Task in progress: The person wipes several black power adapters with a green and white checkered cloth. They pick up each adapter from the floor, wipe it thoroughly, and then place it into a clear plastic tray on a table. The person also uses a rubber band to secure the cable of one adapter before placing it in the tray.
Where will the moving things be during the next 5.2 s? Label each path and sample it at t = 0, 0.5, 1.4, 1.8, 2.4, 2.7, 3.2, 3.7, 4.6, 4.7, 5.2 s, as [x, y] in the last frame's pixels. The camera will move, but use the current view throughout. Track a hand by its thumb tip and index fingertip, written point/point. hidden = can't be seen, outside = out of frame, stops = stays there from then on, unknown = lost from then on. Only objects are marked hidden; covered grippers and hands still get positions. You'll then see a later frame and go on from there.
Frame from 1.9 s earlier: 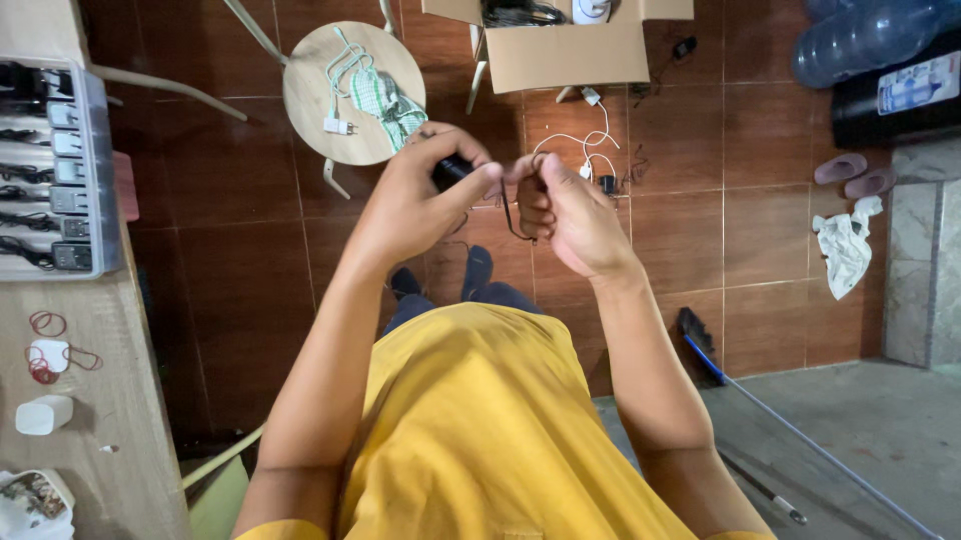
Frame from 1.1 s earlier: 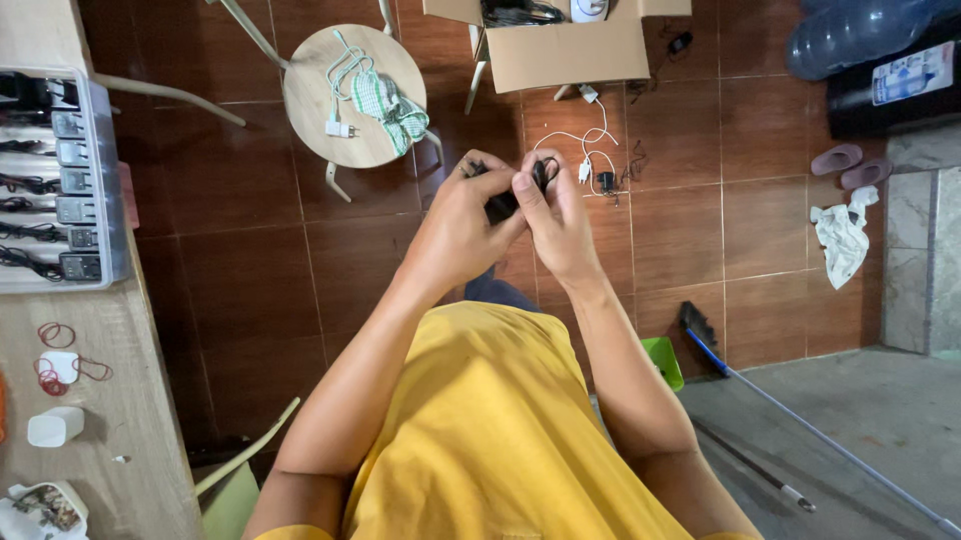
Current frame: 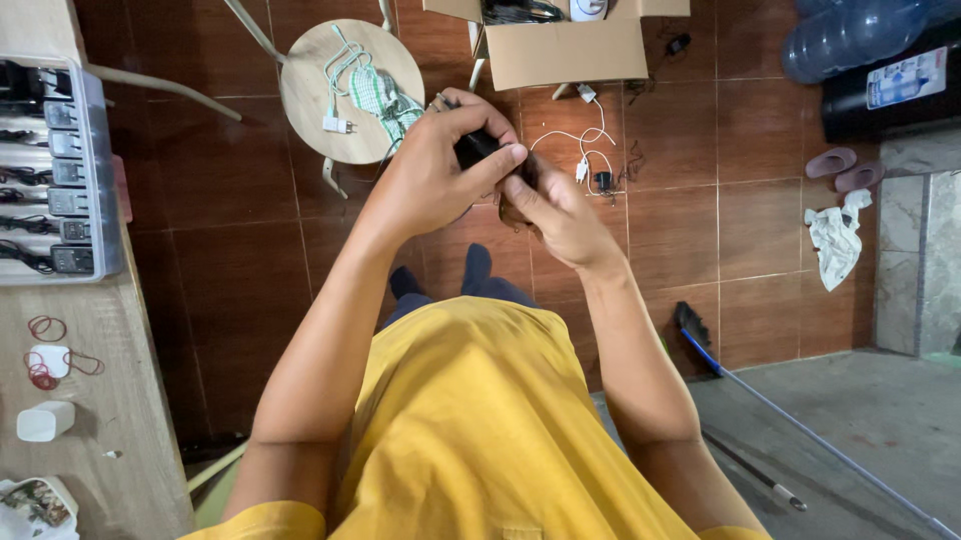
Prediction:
black power adapter with cable: [478, 150] [486, 146] [511, 181] [509, 183] [466, 208] [468, 152] [487, 157] [517, 178] [464, 133] [468, 131] [478, 150]
left hand: [520, 155]/[504, 145] [526, 148]/[513, 140] [546, 179]/[532, 158] [551, 198]/[522, 161] [496, 220]/[491, 210] [513, 159]/[497, 145] [530, 152]/[519, 147] [544, 193]/[534, 178] [512, 142]/[498, 128] [517, 143]/[502, 127] [519, 149]/[516, 138]
right hand: [518, 176]/[503, 187] [532, 152]/[509, 163] [604, 107]/[571, 141] [610, 117]/[583, 157] [718, 95]/[677, 140] [559, 150]/[544, 179] [570, 136]/[557, 175] [571, 126]/[546, 151] [526, 149]/[508, 185] [523, 157]/[509, 194] [533, 146]/[521, 156]

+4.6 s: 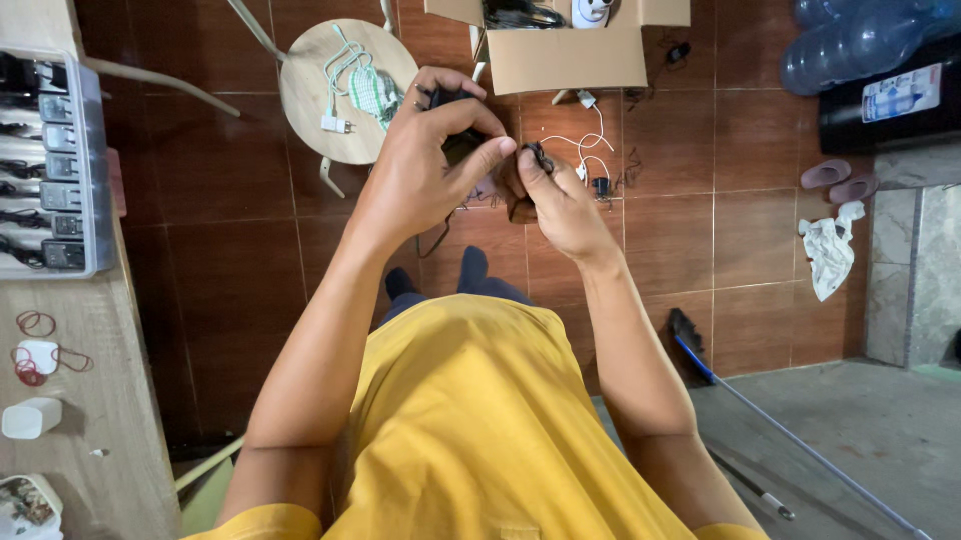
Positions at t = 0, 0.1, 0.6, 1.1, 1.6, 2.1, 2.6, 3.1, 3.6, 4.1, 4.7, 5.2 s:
black power adapter with cable: [463, 138] [466, 137] [476, 155] [513, 143] [467, 167] [437, 130] [456, 117] [500, 140] [464, 183] [474, 114] [469, 125] [455, 106]
left hand: [510, 149]/[497, 135] [514, 150]/[500, 134] [517, 156]/[514, 145] [538, 176]/[547, 147] [497, 191]/[493, 164] [481, 141]/[472, 129] [500, 113]/[489, 103] [526, 176]/[525, 163] [495, 205]/[490, 185] [498, 156]/[500, 120] [489, 145]/[483, 73] [408, 99]/[416, 55]
right hand: [524, 156]/[506, 191] [521, 164]/[506, 199] [531, 152]/[519, 162] [561, 145]/[524, 152] [648, 95]/[614, 122] [549, 135]/[530, 168] [514, 157]/[507, 194] [554, 134]/[529, 146] [649, 89]/[617, 119] [526, 146]/[511, 180] [525, 169]/[531, 179] [595, 113]/[568, 145]

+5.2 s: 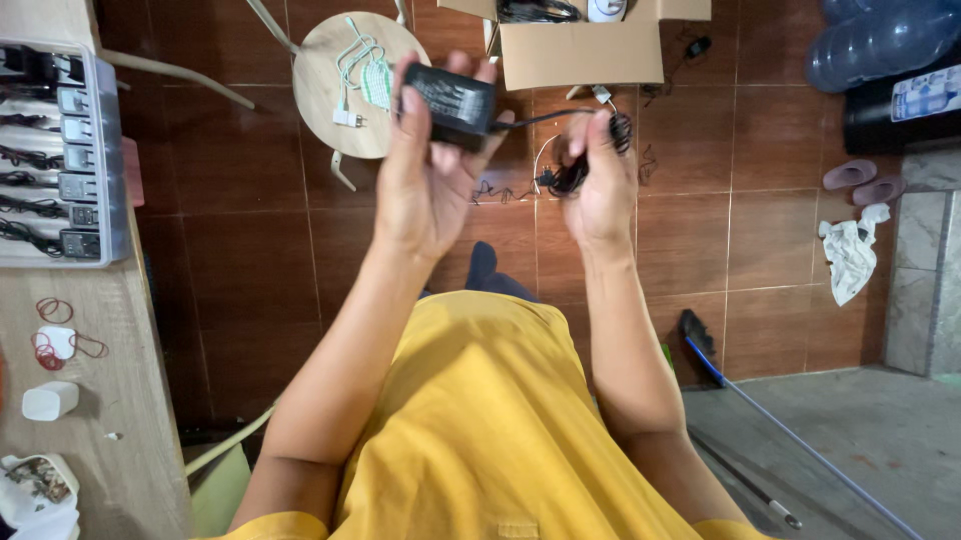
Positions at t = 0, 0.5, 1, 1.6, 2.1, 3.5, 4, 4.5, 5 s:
black power adapter with cable: [458, 108] [499, 133] [477, 160] [513, 165] [497, 174] [161, 429] [124, 483] [71, 440] [49, 431]
left hand: [410, 101]/[420, 55] [436, 126]/[464, 88] [486, 150]/[465, 124] [461, 171]/[525, 175] [523, 192]/[496, 130] [202, 416]/[203, 414] [77, 472]/[112, 457] [46, 442]/[80, 434] [28, 438]/[68, 429]
right hand: [602, 116]/[573, 148] [612, 103]/[581, 117] [578, 111]/[552, 149] [598, 116]/[593, 118] [470, 185]/[555, 79] [179, 407]/[160, 408] [69, 452]/[51, 453] [66, 309]/[57, 310] [70, 346]/[57, 348]

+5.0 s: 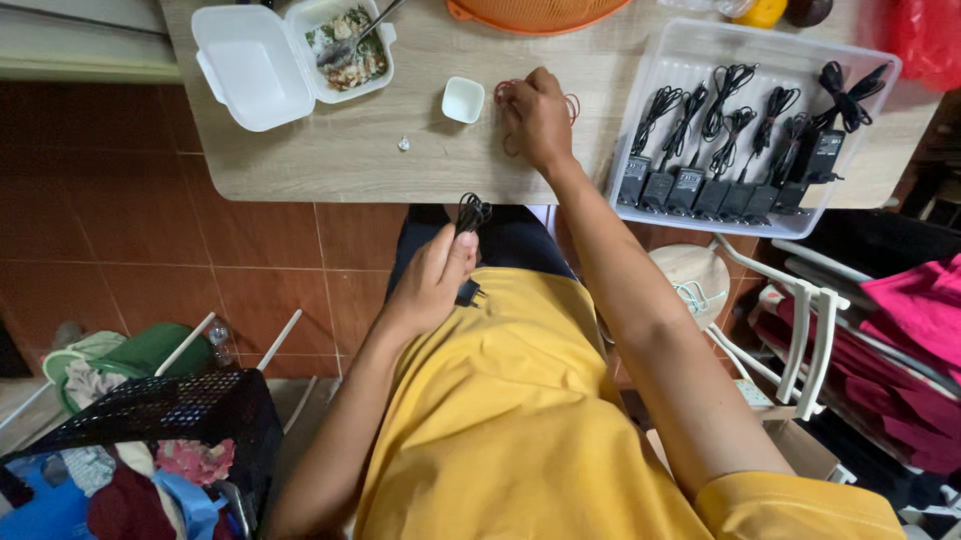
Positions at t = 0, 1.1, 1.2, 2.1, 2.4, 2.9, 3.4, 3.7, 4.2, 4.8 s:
black power adapter with cable: [470, 252] [442, 232] [446, 230] [446, 228] [456, 225] [469, 228] [485, 226] [527, 181] [529, 246] [530, 276]
red rubber band: hidden [541, 106] [539, 115] [527, 103] [543, 112] [554, 126] [583, 151] [574, 198] [581, 267] [584, 311]
left hand: [466, 237]/[466, 260] [439, 214]/[448, 234] [445, 211]/[451, 231] [445, 210]/[449, 231] [454, 208]/[460, 229] [469, 210]/[472, 230] [488, 208]/[484, 229] [526, 195]/[528, 213] [541, 250]/[540, 229] [518, 293]/[507, 273]
right hand: [505, 108]/[506, 97] [551, 101]/[549, 104] [554, 106]/[553, 106] [534, 99]/[536, 97] [552, 112]/[553, 100] [557, 128]/[559, 124] [583, 151]/[597, 134] [584, 211]/[601, 174] [588, 275]/[594, 254] [555, 327]/[591, 272]

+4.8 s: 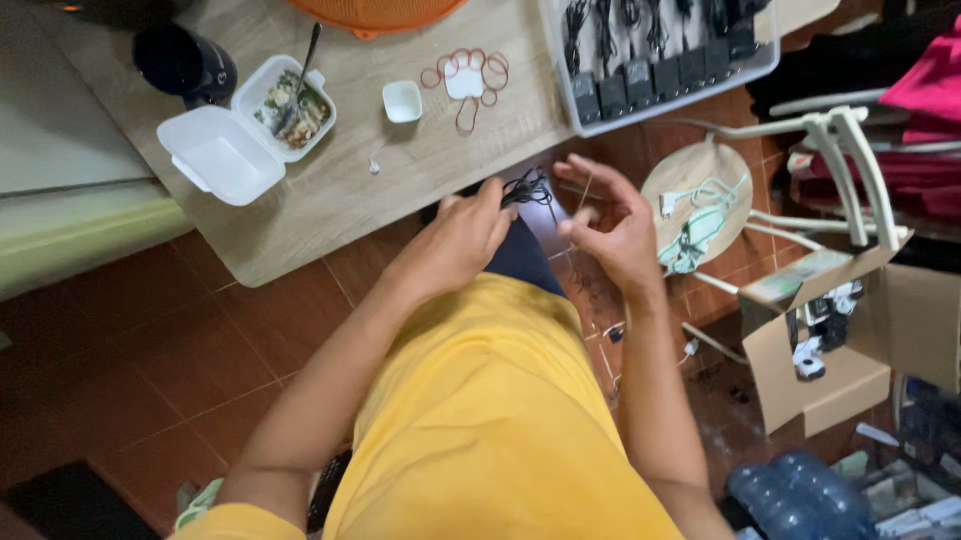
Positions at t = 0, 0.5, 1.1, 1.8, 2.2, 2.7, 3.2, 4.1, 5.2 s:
black power adapter with cable: [520, 195] [525, 222] [559, 191] [550, 179] [580, 216] [543, 167] [562, 186] [565, 225] [566, 202]
red rubber band: [581, 197] [547, 216] [579, 211] [584, 214] [603, 208] [579, 201] hidden hidden hidden
left hand: [515, 215]/[499, 205] [515, 234]/[514, 230] [551, 201]/[555, 197] [543, 185]/[540, 205] [555, 226]/[548, 221] [542, 191]/[547, 209] [531, 214]/[520, 216] [523, 221]/[523, 214] [539, 208]/[542, 202]
right hand: [562, 224]/[570, 160] [540, 236]/[554, 236] [624, 234]/[617, 155] [569, 304]/[550, 277] [591, 237]/[592, 135] [622, 256]/[586, 195] [517, 261]/[523, 231] [525, 229]/[533, 188] [579, 199]/[593, 177]

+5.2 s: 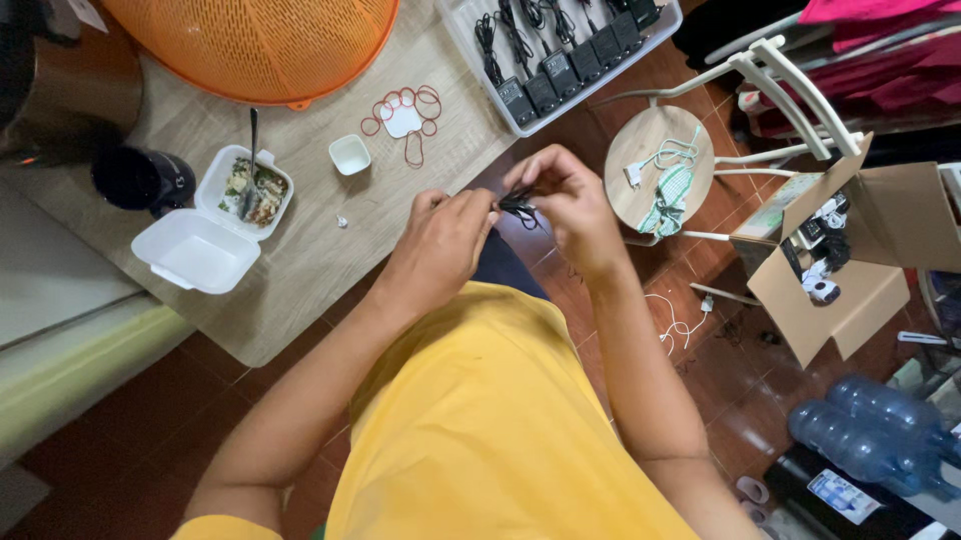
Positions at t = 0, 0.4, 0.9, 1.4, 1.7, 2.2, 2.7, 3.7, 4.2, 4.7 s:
black power adapter with cable: [515, 206] [515, 188] [594, 28] [593, 6] outside hidden hidden hidden hidden hidden
left hand: [492, 218]/[493, 212] [491, 119]/[513, 134] outside outside [618, 22]/[614, 5] [633, 303]/[658, 299] [656, 403]/[650, 399] [709, 412]/[701, 409] [733, 406]/[731, 397] [727, 396]/[727, 386]
right hand: [525, 199]/[533, 177] [522, 211]/[517, 169] [588, 46]/[609, 14] [599, 24]/outside [643, 62]/[659, 34] [636, 318]/[639, 314] [639, 441]/[638, 436] [650, 399]/[647, 402] [685, 346]/[693, 347] [708, 331]/[710, 331]

